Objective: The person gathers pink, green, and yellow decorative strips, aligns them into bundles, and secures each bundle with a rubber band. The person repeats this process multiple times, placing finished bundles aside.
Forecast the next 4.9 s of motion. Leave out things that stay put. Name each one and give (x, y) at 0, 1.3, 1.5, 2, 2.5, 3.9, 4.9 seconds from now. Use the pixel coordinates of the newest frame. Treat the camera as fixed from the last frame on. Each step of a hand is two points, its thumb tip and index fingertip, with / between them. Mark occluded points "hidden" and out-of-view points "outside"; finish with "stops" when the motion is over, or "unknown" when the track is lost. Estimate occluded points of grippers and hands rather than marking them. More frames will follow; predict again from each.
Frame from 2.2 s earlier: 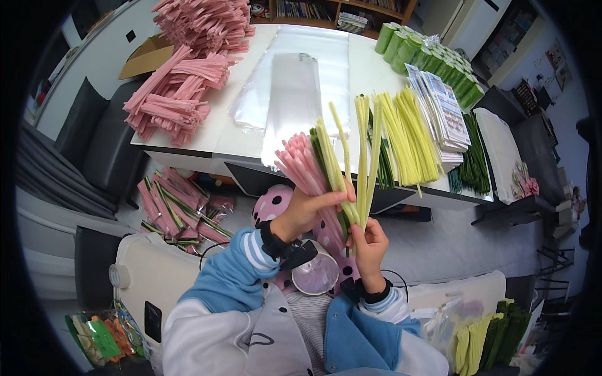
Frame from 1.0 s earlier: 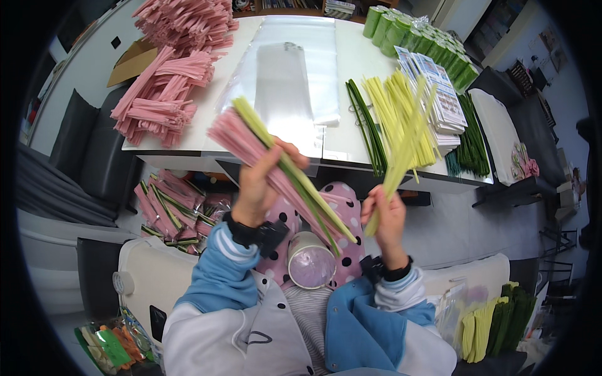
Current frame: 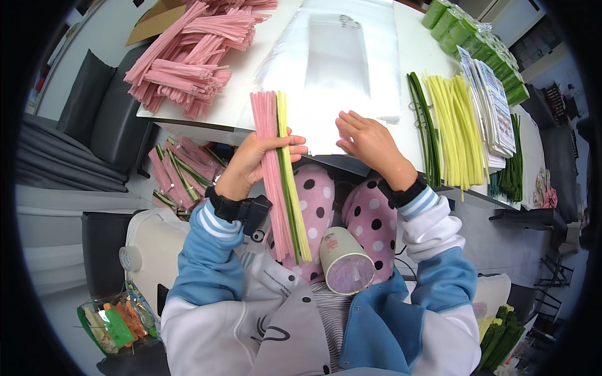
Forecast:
bundle of pink, green and yellow pipe cleaners: (281, 176) (318, 195) (316, 196) (317, 195) (310, 207) (332, 204) (337, 195)
clear plastic sleeve bag: (337, 85) (347, 82) (358, 84) (384, 89) (380, 94) (395, 112) (396, 146)
left hand: (289, 138)/(292, 131) (341, 172)/(342, 167) (342, 180)/(342, 165) (342, 185)/(351, 155) (339, 188)/(347, 167) (356, 183)/(363, 174) (348, 201)/(351, 201)
right hand: (346, 138)/(344, 122) (351, 119)/(349, 115) (356, 118)/(356, 118) (367, 135)/(365, 127) (364, 140)/(364, 138) (382, 138)/(366, 136) (365, 180)/(350, 182)

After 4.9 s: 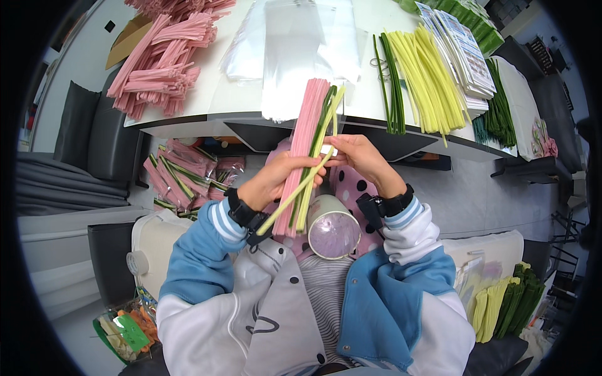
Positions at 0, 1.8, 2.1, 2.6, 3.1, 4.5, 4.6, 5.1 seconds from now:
bundle of pink, green and yellow pipe cleaners: (306, 155) (312, 142) (311, 140) (311, 139) (316, 108) (340, 62) (339, 63) (339, 68)
clear plastic sleeve bag: (325, 80) (322, 72) (323, 73) (326, 73) (324, 76) (341, 67) (340, 68) (339, 76)
left hand: (317, 159)/(323, 160) (311, 154)/(316, 154) (308, 164)/(314, 162) (306, 173)/(317, 172) (318, 134)/(319, 134) (339, 119)/(344, 101) (341, 116)/(343, 99) (333, 149)/(344, 112)
right hand: (333, 137)/(320, 143) (333, 127)/(323, 132) (334, 125)/(323, 130) (330, 121)/(321, 127) (331, 132)/(325, 139) (419, 151)/(418, 147) (467, 149)/(467, 146) (483, 161)/(483, 167)

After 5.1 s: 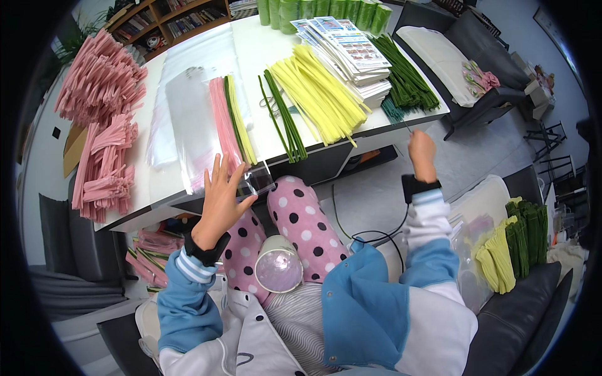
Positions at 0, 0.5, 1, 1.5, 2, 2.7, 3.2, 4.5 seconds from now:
bundle of pink, green and yellow pipe cleaners: (231, 122) (231, 122) (231, 122) (231, 122) (231, 128) (230, 128) (230, 130) (233, 140)
clear plastic sleeve bag: (234, 130) (234, 130) (236, 136) (241, 134) (236, 134) (234, 134) (234, 133) (238, 149)
thin dark green floral wire: (406, 124) (348, 249) (323, 234) (288, 184) hidden hidden hidden hidden
left hand: (251, 198)/(244, 164) (274, 215)/(284, 195) (245, 197)/(245, 211) (251, 191)/(253, 199) (243, 194)/(250, 196) (235, 192)/(249, 194) (245, 185)/(253, 189) (218, 185)/(220, 181)
right hand: (412, 136)/(415, 141) (369, 264)/(364, 267) (362, 275)/(361, 281) (310, 213)/(311, 219) (249, 195)/(252, 191) (247, 198)/(249, 194) (253, 197)/(255, 193) (336, 254)/(329, 240)

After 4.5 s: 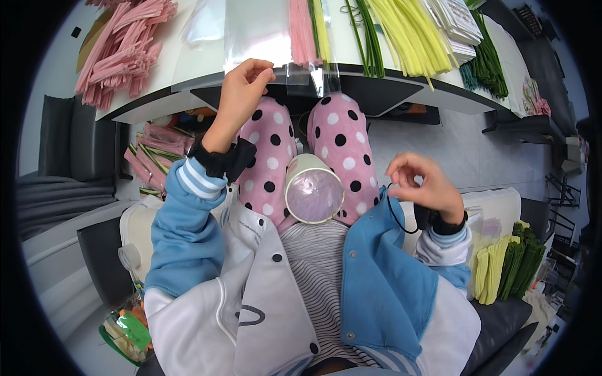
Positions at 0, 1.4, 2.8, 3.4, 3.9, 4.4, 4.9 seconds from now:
bundle of pink, green and yellow pipe cleaners: (308, 28) outside (320, 55) (320, 56) (318, 54) (310, 56) (238, 8)
clear plastic sleeve bag: (309, 39) outside (322, 56) (322, 57) (321, 55) (313, 57) (236, 7)

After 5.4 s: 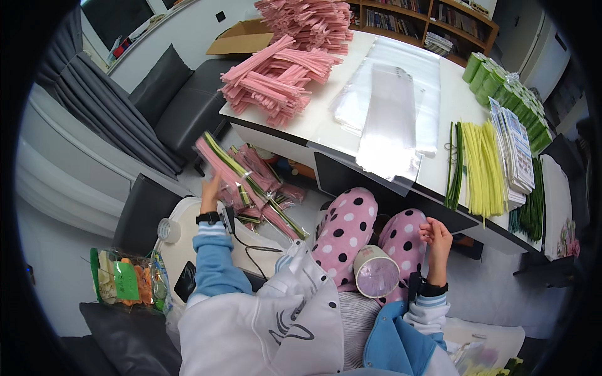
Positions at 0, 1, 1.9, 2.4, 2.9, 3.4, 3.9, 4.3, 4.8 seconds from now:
bundle of pink pipe cleaners: (256, 58) (254, 37) (387, 178) (391, 167) (419, 191) (425, 184) (422, 193) (425, 195) (429, 190)
bunch of dark green pipe cleaners: (455, 165) (455, 165) (455, 165) (457, 164) (452, 172) (441, 177) (461, 196) stops
left hand: (217, 165)/(213, 165) (238, 62)/(233, 56) (403, 176)/(408, 168) (403, 146)/(403, 145) (434, 163)/(434, 169) (447, 184)/(452, 180) (439, 224)/(451, 199) (441, 222)/(452, 201) (446, 209)/(452, 193)
right hand: (436, 221)/(428, 220) (431, 219)/(425, 218) (381, 219)/(380, 208) (447, 196)/(466, 195) (448, 205)/(445, 208) (424, 245)/(430, 231) (459, 205)/(460, 186) (464, 205)/(466, 194) (461, 197)/(463, 192)

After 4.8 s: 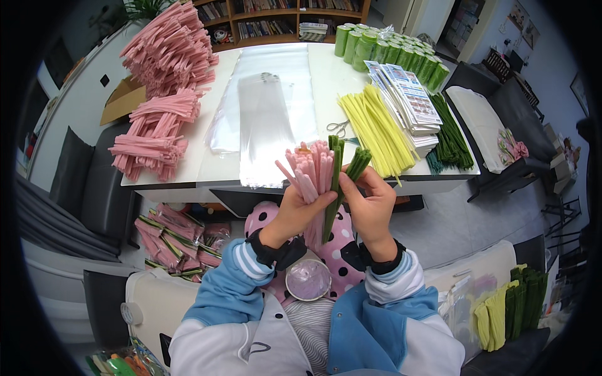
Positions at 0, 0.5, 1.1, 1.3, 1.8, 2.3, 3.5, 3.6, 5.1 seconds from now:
bundle of pink pipe cleaners: (310, 183) (307, 175) (300, 173) (298, 172) (245, 166) (261, 171) (293, 170) (293, 171) (290, 178)
bunch of dark green pipe cleaners: (340, 179) (336, 178) (326, 173) (322, 168) (352, 115) (356, 144) stops
small bunch of yellow pipe cleaners: hidden hidden hidden hidden hidden (391, 129) (329, 161) (330, 162) (330, 202)
left hand: (332, 195)/(333, 177) (326, 186)/(326, 170) (320, 176)/(319, 165) (318, 171)/(317, 160) (239, 141)/(243, 141) (266, 152)/(268, 153) (314, 162)/(313, 152) (316, 164)/(314, 154) (312, 170)/(313, 165)
right hand: (339, 178)/(340, 171) (333, 175)/(336, 167) (323, 162)/(323, 157) (319, 156)/(319, 151) (342, 93)/(345, 95) (383, 136)/(388, 134) (341, 202)/(339, 199) (339, 205)/(338, 202) (339, 205)/(329, 205)

